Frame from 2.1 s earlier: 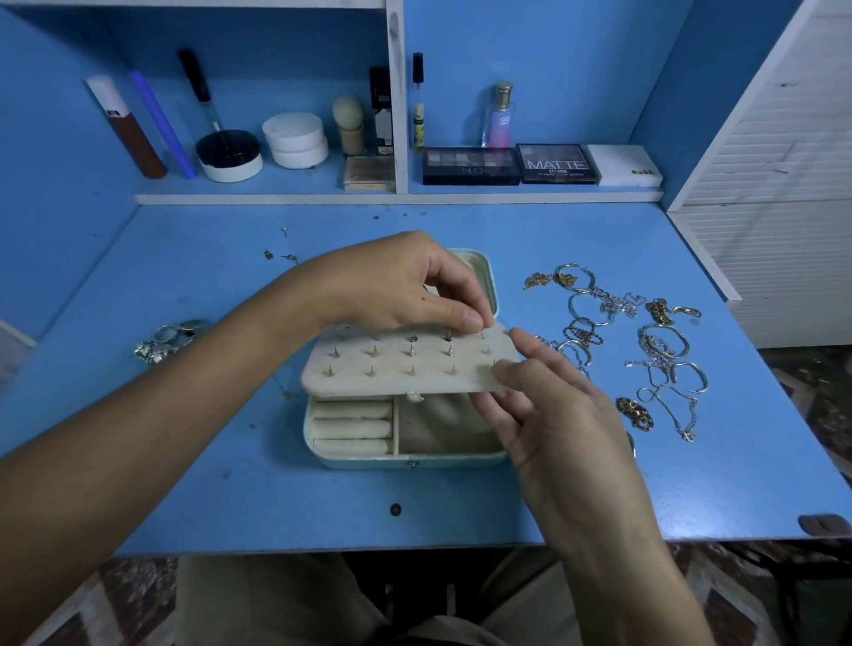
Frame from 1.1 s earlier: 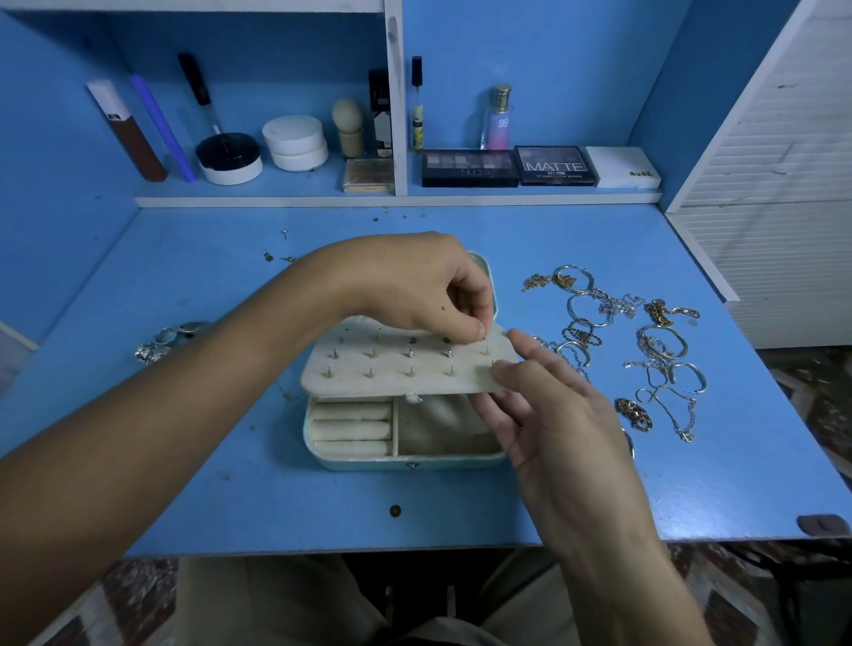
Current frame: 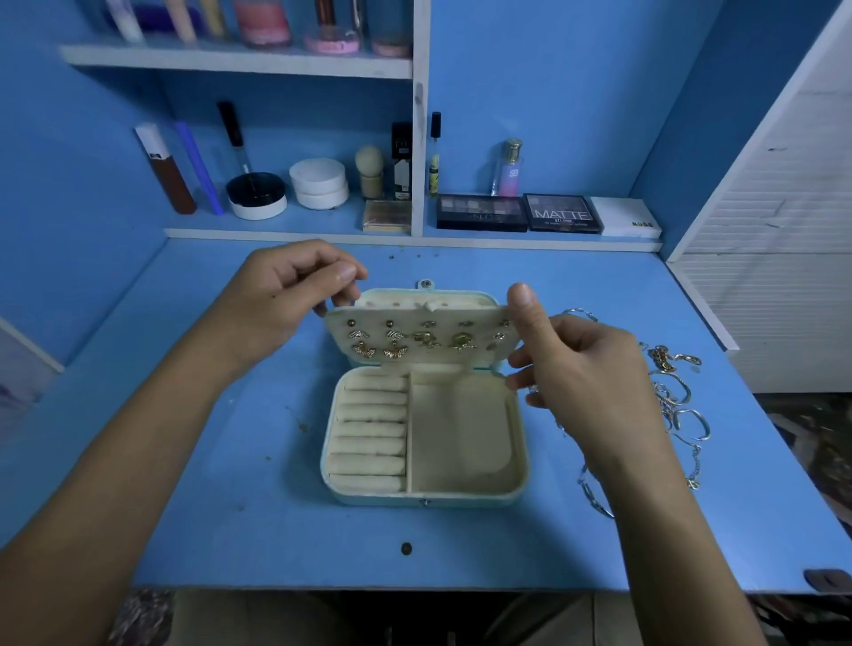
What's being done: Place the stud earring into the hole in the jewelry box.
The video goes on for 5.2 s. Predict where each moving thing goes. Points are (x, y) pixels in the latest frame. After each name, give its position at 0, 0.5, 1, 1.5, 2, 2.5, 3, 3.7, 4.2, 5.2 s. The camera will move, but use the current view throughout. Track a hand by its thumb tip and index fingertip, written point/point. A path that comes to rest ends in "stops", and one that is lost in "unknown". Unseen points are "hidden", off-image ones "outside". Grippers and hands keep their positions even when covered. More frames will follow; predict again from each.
oblong gold stud earring: (289, 289) (289, 289) (289, 289) (289, 289) (289, 289) (289, 289) (287, 288) (382, 201) (492, 320) (486, 342)
left hand: (347, 266)/(369, 278) (325, 262)/(353, 267) (349, 308)/(359, 298) (355, 320)/(362, 300) (356, 318)/(362, 301) (357, 319)/(361, 307) (358, 317)/(361, 309) (358, 317)/(364, 286) (357, 315)/(361, 269) (359, 318)/(362, 270)
right hand: (520, 282)/(508, 349) (507, 238)/(500, 276) (485, 279)/(478, 270) (489, 295)/(477, 302) (407, 239)/(397, 236) (299, 275)/(293, 272) (287, 281)/(285, 283) (385, 201)/(383, 205) (494, 319)/(493, 313) (491, 344)/(488, 346)

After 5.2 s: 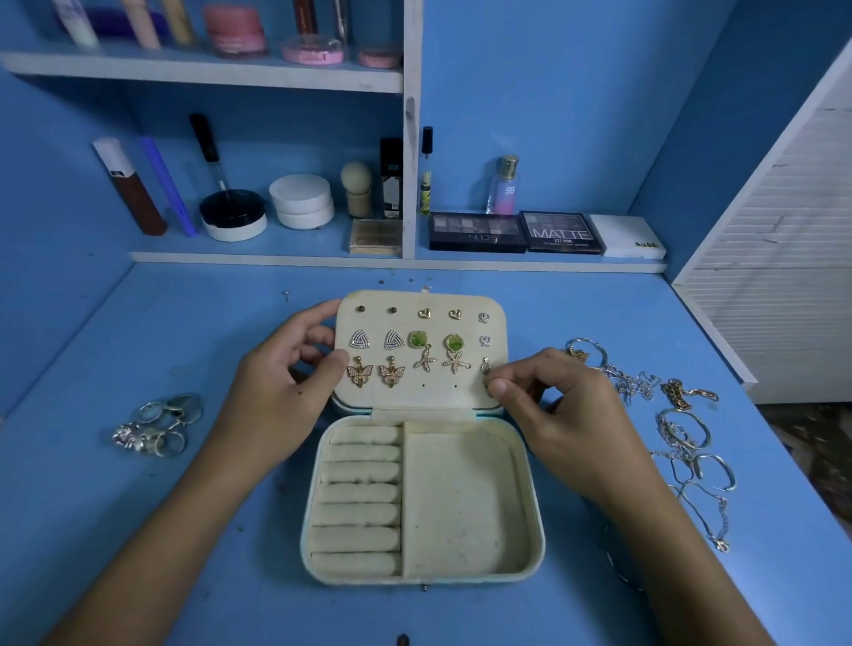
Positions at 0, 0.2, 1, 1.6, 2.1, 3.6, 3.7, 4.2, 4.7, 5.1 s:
mint jewelry box with hinged earring panel: (421, 393) (421, 393) (421, 393) (421, 392) (420, 393) (418, 399) (420, 403) (420, 400) (419, 400) (420, 412)
left hand: (345, 357)/(348, 305) (347, 356)/(349, 305) (342, 357)/(348, 304) (342, 359)/(349, 304) (341, 357)/(349, 306) (334, 363)/(327, 317) (335, 366)/(326, 322) (334, 355)/(335, 312) (331, 358)/(333, 316) (324, 404)/(330, 401)
right hand: (494, 385)/(490, 389) (492, 388)/(488, 392) (491, 389)/(491, 397) (490, 388)/(487, 393) (490, 379)/(495, 387) (506, 406)/(524, 336) (515, 409)/(535, 335) (521, 414)/(531, 349) (513, 402)/(524, 343) (550, 382)/(550, 361)

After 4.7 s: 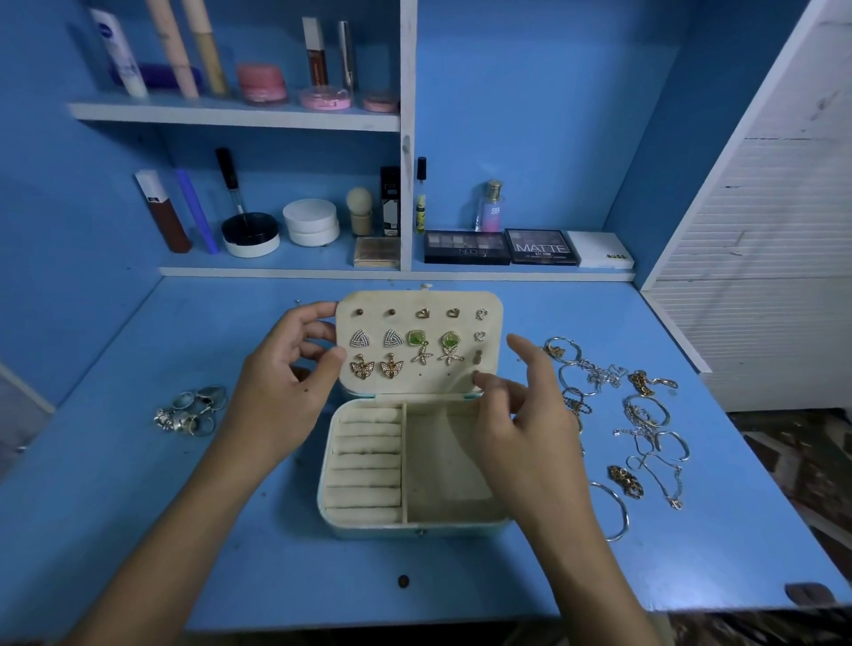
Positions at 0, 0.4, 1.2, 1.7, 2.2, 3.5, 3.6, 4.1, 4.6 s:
mint jewelry box with hinged earring panel: (415, 381) (416, 388) (417, 423) stops
tiny earring back: (382, 290) (382, 290) (382, 290) (382, 290) (382, 290) (393, 293) (402, 284) (451, 304) (474, 353)
left hand: (341, 349)/(344, 311) (336, 385)/(343, 377) (335, 428)/(334, 423) (325, 429)/(336, 427) (355, 313)/(370, 314) (385, 279)/(384, 288) (392, 275)/(391, 281) (440, 305)/(454, 302) (470, 356)/(472, 353)
right hand: (493, 381)/(502, 334) (519, 359)/(523, 348) (500, 392)/(511, 370) (495, 391)/(502, 368) (497, 416)/(486, 389) stops

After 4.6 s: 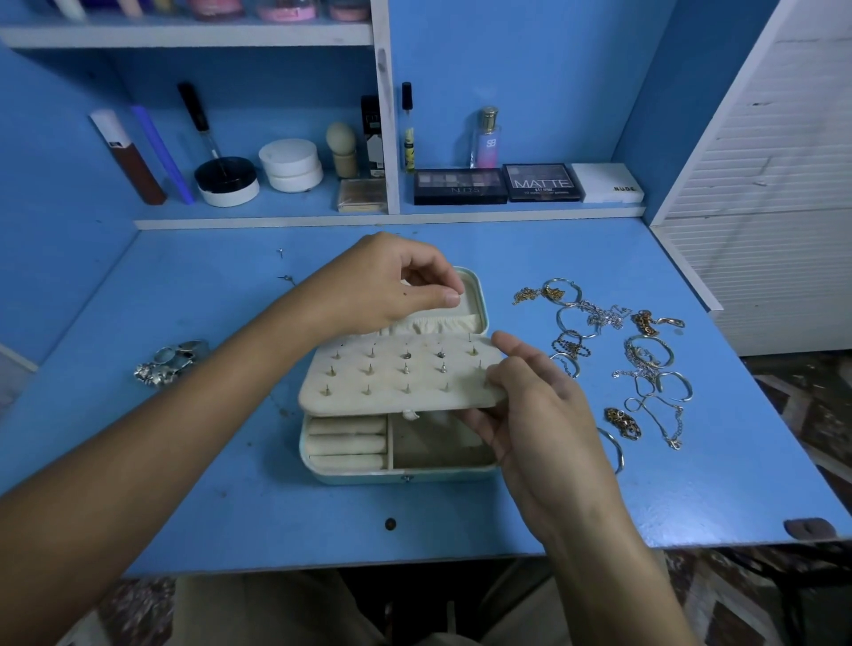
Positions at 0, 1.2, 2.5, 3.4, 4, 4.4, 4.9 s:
tiny earring back: (461, 294) (472, 332) (472, 337) hidden hidden hidden hidden
left hand: (458, 299)/(460, 295) (472, 326)/(475, 330) (469, 328)/(475, 334) (434, 315)/(440, 318) (300, 265)/(315, 263) (322, 325)/(333, 309) (315, 343)/(340, 329)
right hand: (486, 364)/(473, 332) (485, 366)/(473, 330) (485, 364)/(473, 331) (485, 350)/(476, 332) (481, 305)/(449, 322) (494, 359)/(468, 328) (503, 371)/(491, 316)

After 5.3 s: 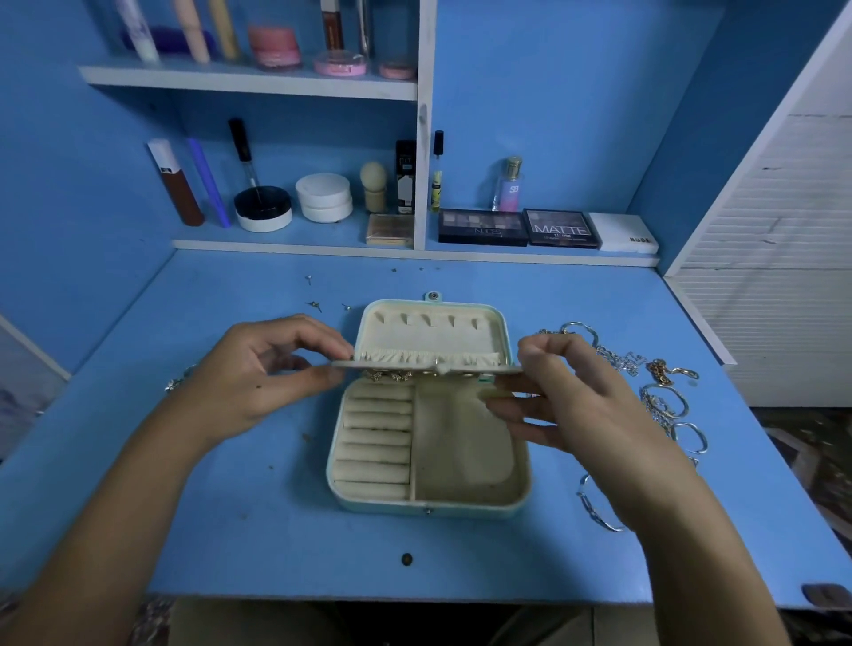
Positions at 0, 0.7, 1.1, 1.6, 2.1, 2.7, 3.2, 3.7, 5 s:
mint jewelry box with hinged earring panel: (430, 376) (432, 354) (432, 361) stops
small silver stud earring: (347, 306) hidden hidden hidden hidden (337, 296) (340, 273) (418, 228) (458, 343)
left hand: (350, 375)/(348, 362) (366, 305)/(379, 261) (364, 318)/(378, 295) (365, 335)/(375, 302) (367, 329)/(374, 302) (366, 331)/(374, 296) (366, 332)/(375, 299) (364, 333)/(373, 294) (362, 333)/(367, 287)
right hand: (519, 348)/(511, 353) (510, 269)/(495, 277) (504, 299)/(484, 297) (499, 301)/(482, 303) (430, 252)/(424, 263) (338, 303)/(348, 301) (353, 278)/(351, 280) (432, 251)/(437, 243) (473, 360)/(466, 353)

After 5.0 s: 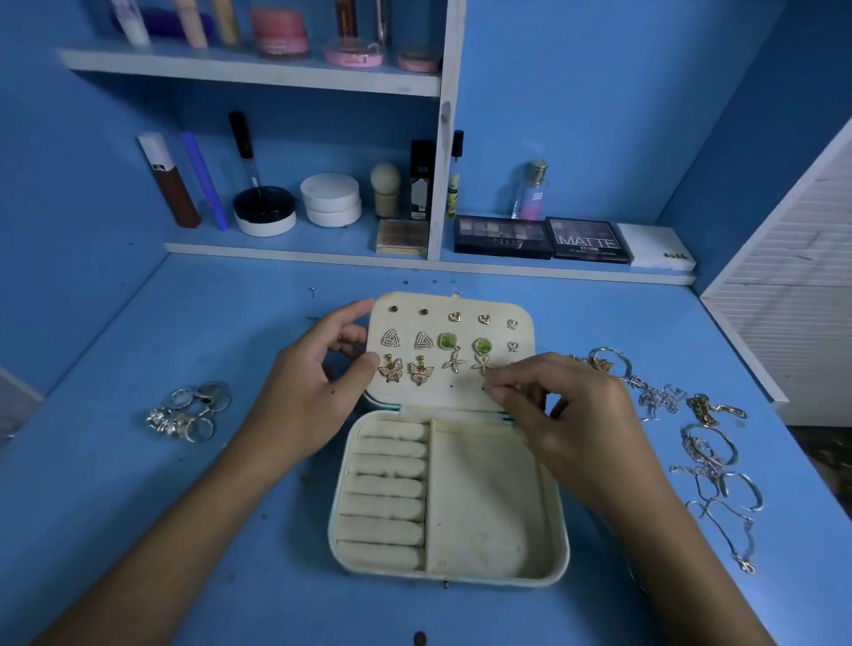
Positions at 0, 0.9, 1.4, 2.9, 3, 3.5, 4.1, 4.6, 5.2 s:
mint jewelry box with hinged earring panel: (449, 394) (447, 395) (446, 393) (452, 428) (452, 448) (447, 458) stops
left hand: (371, 357)/(377, 306) (372, 358)/(377, 305) (371, 359)/(374, 305) (358, 423)/(370, 422) (364, 446)/(365, 437) (337, 399)/(360, 403) (400, 283)/(404, 283) (397, 276)/(405, 285) (433, 300)/(444, 304)
right hand: (496, 394)/(489, 388) (497, 389)/(493, 369) (492, 402)/(486, 378) (595, 408)/(552, 411) (569, 415)/(528, 404) (527, 455)/(519, 405) (529, 462)/(523, 403) stops

